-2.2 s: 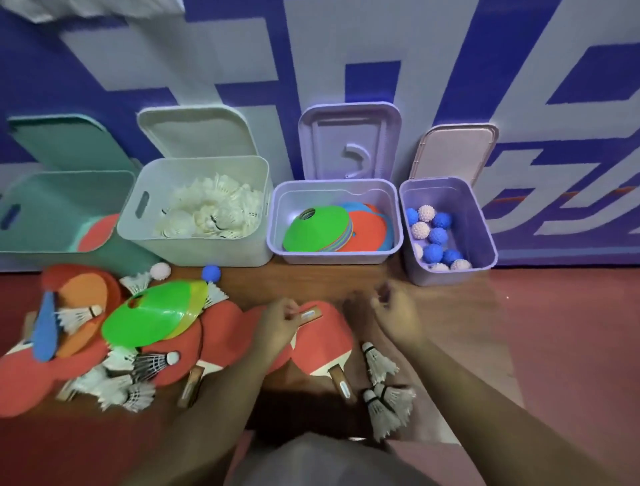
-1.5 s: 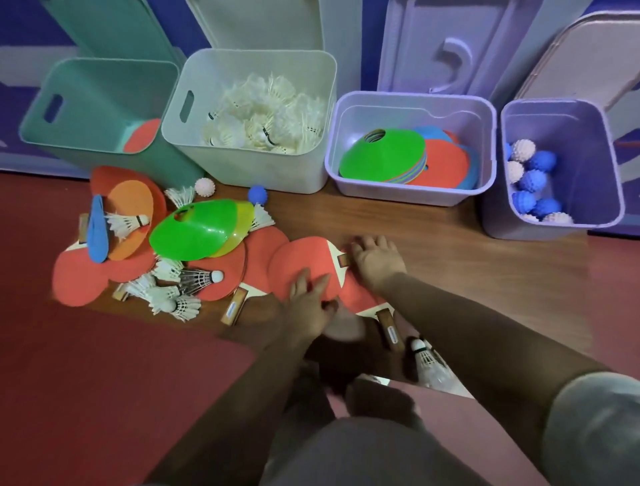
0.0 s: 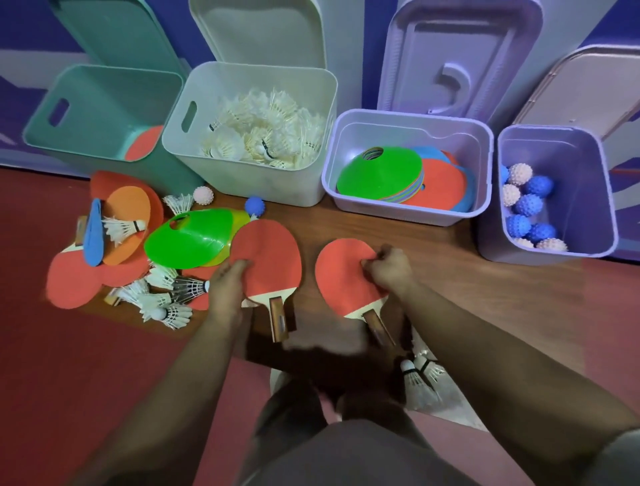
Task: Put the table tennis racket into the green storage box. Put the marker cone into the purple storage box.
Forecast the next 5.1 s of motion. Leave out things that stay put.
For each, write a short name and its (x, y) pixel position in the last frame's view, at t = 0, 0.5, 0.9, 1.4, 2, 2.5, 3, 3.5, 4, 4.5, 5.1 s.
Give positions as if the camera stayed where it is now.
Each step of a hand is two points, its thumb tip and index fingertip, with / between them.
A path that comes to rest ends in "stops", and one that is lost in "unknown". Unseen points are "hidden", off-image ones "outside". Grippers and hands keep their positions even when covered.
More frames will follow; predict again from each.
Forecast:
red table tennis racket: (266, 259) (220, 230) (109, 173) (43, 112) (35, 107) (111, 125) (142, 152) (142, 145) stops
red table tennis racket: (349, 278) (268, 217) (150, 165) (79, 110) (54, 102) (121, 119) (149, 145) stops
flat blue marker disc: (94, 233) (94, 233) (94, 233) (94, 233) (94, 233) (94, 233) (94, 233) (94, 233) (94, 233) (95, 233) (111, 235)
left hand: (253, 262)/(252, 257) (203, 216)/(215, 209) (82, 167)/(105, 153) (21, 111)/(19, 93) (11, 84)/(29, 92) (105, 119)/(108, 122) (126, 149)/(133, 147) (11, 155)/(12, 145) (23, 262)/(17, 264) (52, 225)/(39, 231) (77, 197)/(91, 211)
right hand: (364, 262)/(369, 261) (294, 217)/(286, 212) (162, 150)/(180, 144) (73, 115)/(115, 112) (32, 95)/(73, 94) (125, 133)/(136, 99) (155, 151)/(167, 134) (82, 165)/(99, 155) (71, 251)/(92, 243) (74, 236)/(90, 238) (94, 231)/(97, 231)

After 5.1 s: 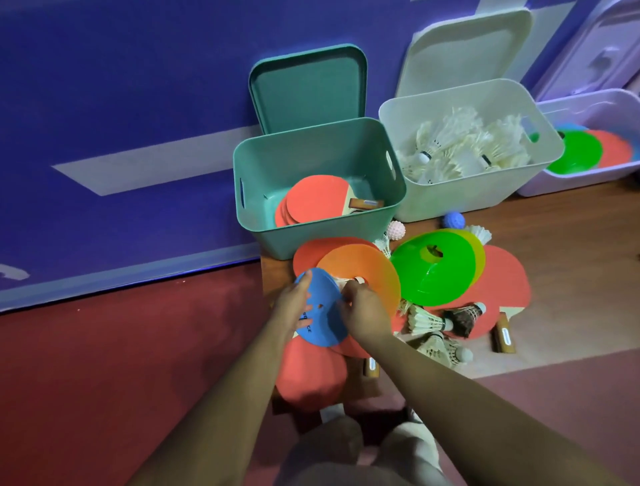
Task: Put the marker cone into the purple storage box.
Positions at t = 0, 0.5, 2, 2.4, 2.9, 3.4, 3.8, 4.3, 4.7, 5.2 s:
flat blue marker disc: (321, 307) (316, 290) (323, 277) (355, 210) (493, 125) (554, 108) (618, 105) outside (615, 139) (601, 153)
orange marker cone: (362, 280) (362, 280) (404, 244) (470, 179) outside (637, 113) (613, 144) (547, 153) (571, 131) (583, 139)
left hand: (311, 272)/(312, 285) (303, 284)/(309, 286) (295, 269)/(307, 265) (320, 200)/(332, 187) (468, 114)/(474, 104) (548, 92)/(550, 84) (602, 98)/(599, 95) (598, 171)/(586, 136) (609, 138)/(582, 116) (625, 138)/(585, 131)
right hand: (345, 301)/(345, 300) (340, 319)/(339, 313) (439, 206)/(438, 218) (508, 168)/(516, 156) outside outside outside outside (639, 118)/outside outside/(637, 128)

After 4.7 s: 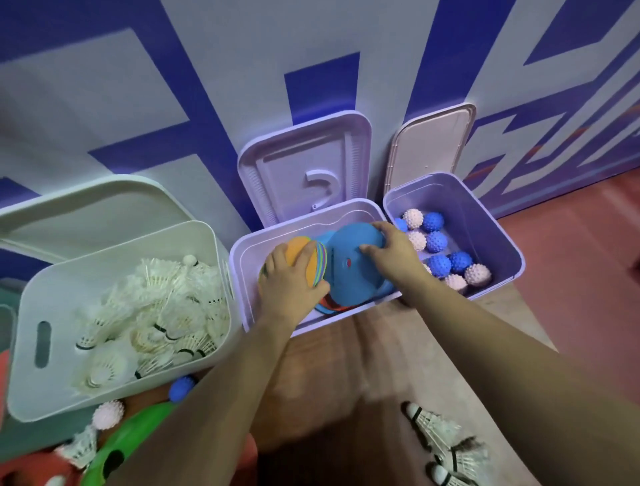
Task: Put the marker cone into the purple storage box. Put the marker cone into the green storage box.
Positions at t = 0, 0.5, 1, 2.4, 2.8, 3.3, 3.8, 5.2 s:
flat blue marker disc: (355, 264) (345, 279) stops
orange marker cone: (298, 265) (306, 278) (288, 295) stops
green and yellow marker cones: (130, 446) (130, 446) (130, 446) (125, 467) outside outside outside outside
red marker cone: (35, 471) (35, 471) (35, 471) (35, 471) (35, 471) outside outside outside
left hand: (323, 282)/(308, 244) (323, 292)/(307, 267) (164, 481)/(169, 466) outside outside outside outside outside
right hand: (361, 249)/(369, 228) (353, 275)/(357, 263) (253, 450)/(266, 443) outside outside outside outside outside

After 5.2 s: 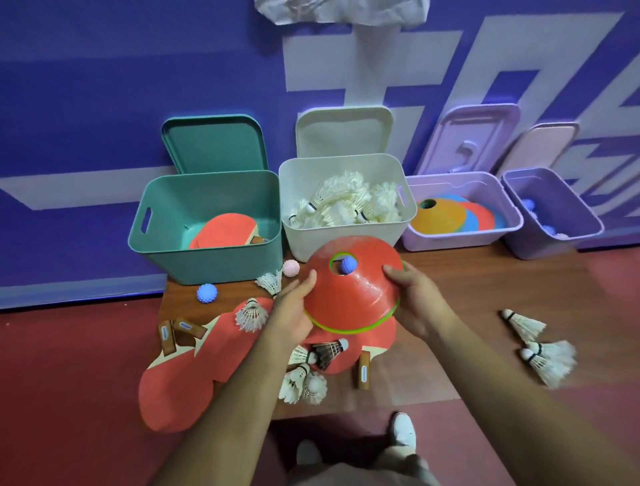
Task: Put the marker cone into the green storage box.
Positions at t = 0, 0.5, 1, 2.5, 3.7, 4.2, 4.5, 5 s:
red table tennis racket: (377, 334) (372, 316) (388, 289) (231, 227) stops
green and yellow marker cones: (352, 293) (316, 280) (316, 287) (168, 255) (308, 250) (358, 216) (410, 203) (470, 203)
red marker cone: (352, 283) (328, 269) (330, 274) (156, 243) (306, 243) (359, 210) (411, 196) (470, 198)
white shuttlecock: (251, 316) (251, 316) (251, 316) (251, 316) (266, 316) (290, 232) (341, 190) (320, 191)
left hand: (316, 273)/(324, 270) (299, 272)/(295, 261) (302, 281)/(298, 269) (119, 245)/(113, 235) (255, 308)/(261, 298) (289, 217)/(287, 216) (364, 183)/(351, 169) (472, 191)/(445, 188)
right hand: (383, 271)/(372, 260) (372, 317)/(377, 327) (403, 290)/(414, 294) (234, 202)/(239, 201) (330, 224)/(324, 220) (390, 194)/(380, 192) (448, 182)/(436, 178) (502, 188)/(492, 187)

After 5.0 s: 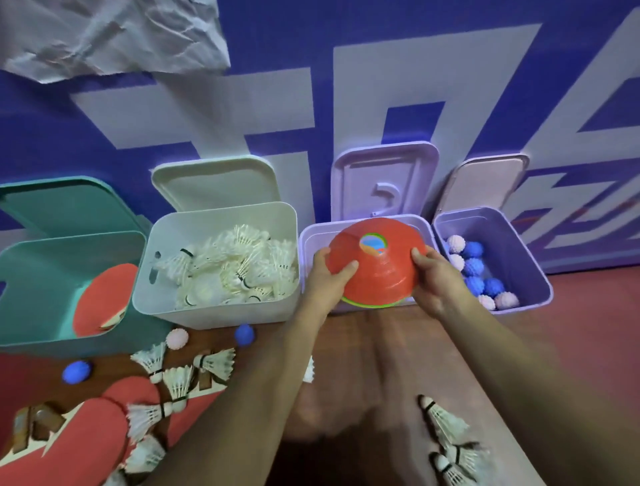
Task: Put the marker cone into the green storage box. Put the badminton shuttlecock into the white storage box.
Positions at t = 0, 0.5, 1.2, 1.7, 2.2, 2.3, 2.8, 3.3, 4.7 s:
green and yellow marker cones: (377, 266) (356, 278) stops
red marker cone: (377, 260) (356, 272) stops
white shuttlecock: (308, 370) (308, 370) (308, 377) (378, 418) (380, 422) (374, 414) (374, 392) (391, 402) (377, 378)
white shuttlecock: (450, 472) (450, 472) (450, 472) (450, 472) (449, 459) (434, 446) (421, 409) (408, 407) (389, 378)
white shuttlecock: (442, 419) (442, 419) (442, 419) (442, 419) (442, 419) (442, 419) (442, 419) (442, 419) (391, 366)
white shuttlecock: (471, 459) (471, 459) (471, 459) (471, 459) (499, 454) (482, 434) (477, 417) (471, 399) (426, 393)
left hand: (358, 262)/(337, 252) (334, 277)/(319, 259) (306, 390)/(312, 361) (388, 446)/(378, 408) (394, 446)/(383, 415) (389, 436)/(376, 406) (385, 424)/(378, 390) (404, 428)/(406, 396) (398, 402)/(387, 365)
right hand: (407, 253)/(400, 247) (386, 275)/(395, 261) (397, 400)/(412, 378) (449, 472)/(479, 467) (440, 455)/(455, 462) (423, 449)/(439, 445) (415, 420)/(425, 395) (444, 400)/(462, 377) (421, 393)/(403, 381)

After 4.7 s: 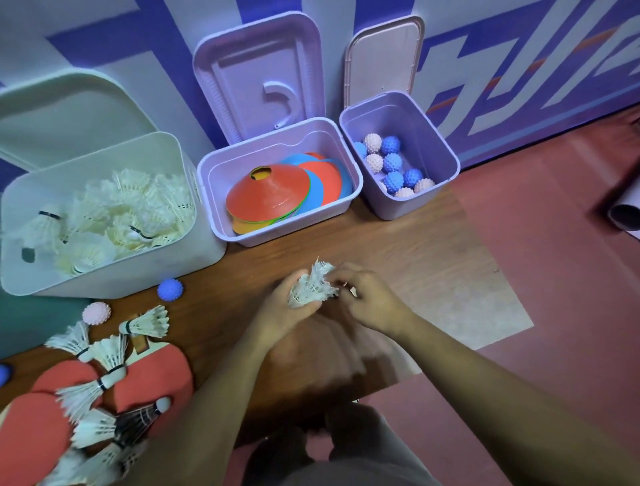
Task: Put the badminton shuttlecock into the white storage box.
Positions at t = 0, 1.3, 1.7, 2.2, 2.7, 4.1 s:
white shuttlecock: (305, 291) (49, 298) (47, 215) (135, 216) (129, 219) (129, 219)
white shuttlecock: (313, 286) (63, 284) (50, 201) (134, 203) (123, 203) (123, 203)
white shuttlecock: (319, 276) (74, 270) (46, 184) (138, 186) (131, 183) (131, 183)
white shuttlecock: (346, 289) (77, 260) (38, 160) (138, 171) stops
left hand: (324, 305)/(311, 276) (80, 310)/(50, 269) (66, 240)/(43, 198) (142, 226)/(130, 204) (19, 248)/(7, 216) (88, 472)/(96, 448)
right hand: (342, 290)/(323, 285) (83, 268)/(81, 268) (6, 169)/(58, 142) (134, 189)/(149, 161) (61, 204)/(87, 183) (106, 469)/(130, 442)

